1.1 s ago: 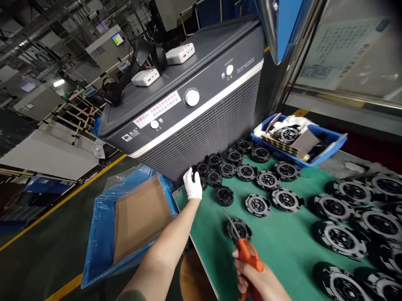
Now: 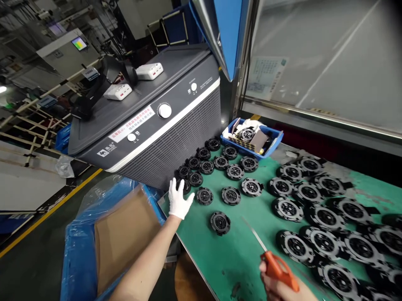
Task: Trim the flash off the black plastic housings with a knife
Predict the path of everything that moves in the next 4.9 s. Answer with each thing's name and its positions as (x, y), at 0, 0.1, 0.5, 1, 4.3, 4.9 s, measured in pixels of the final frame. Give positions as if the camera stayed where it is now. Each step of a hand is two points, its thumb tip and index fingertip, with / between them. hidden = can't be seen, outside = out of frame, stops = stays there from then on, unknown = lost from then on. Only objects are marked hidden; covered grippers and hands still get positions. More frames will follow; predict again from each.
orange air blow gun: (305, 257) (314, 258) (282, 240) (250, 235) hidden hidden
round black plastic housing: (219, 222) (219, 222) (217, 215) (214, 207) stops
left hand: (194, 194)/(186, 180) (215, 218)/(207, 197) (218, 217)/(227, 206) (218, 187)/(214, 179) outside (186, 193)/(184, 186)

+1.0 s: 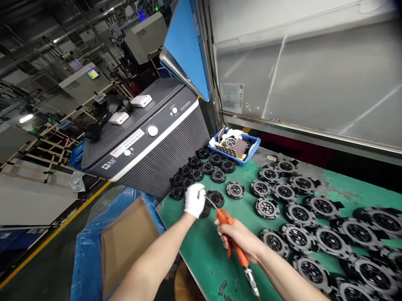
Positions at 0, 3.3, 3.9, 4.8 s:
round black plastic housing: (203, 209) (200, 208) (200, 208) (215, 216)
round black plastic housing: (215, 199) (215, 199) (219, 196) (234, 206)
left hand: (207, 191)/(204, 184) outside (179, 197)/(178, 192) unknown
right hand: (219, 210)/(219, 214) outside (217, 203)/(223, 197) (217, 213)/(221, 206)

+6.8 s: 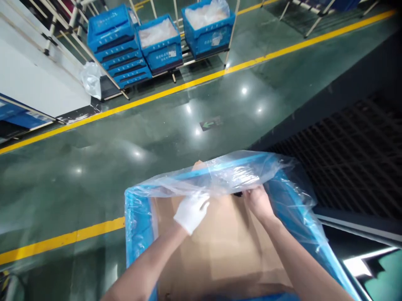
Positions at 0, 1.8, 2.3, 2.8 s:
right hand: (237, 186)/(241, 179) (310, 235)/(307, 225) unknown

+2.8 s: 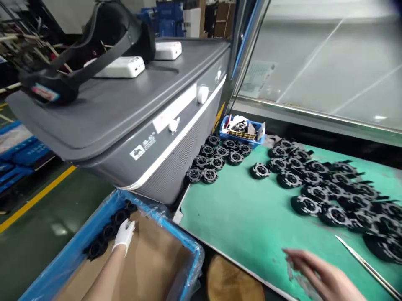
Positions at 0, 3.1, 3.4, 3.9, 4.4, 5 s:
round black plastic housing: (210, 176) (170, 256) (115, 260) (125, 238) (116, 240) (116, 240)
round black plastic housing: (194, 175) (148, 254) (131, 254) (113, 254) (101, 259) (102, 259)
round black plastic housing: hidden hidden (138, 270) (133, 221) (128, 224) (128, 224)
round black plastic housing: hidden hidden (143, 248) (143, 205) (136, 212) (136, 212)
left hand: (136, 215)/(132, 216) (163, 247)/(156, 246) (112, 261)/(106, 262) (120, 242)/(115, 245) (106, 254)/(112, 254) (205, 169)/(200, 166)

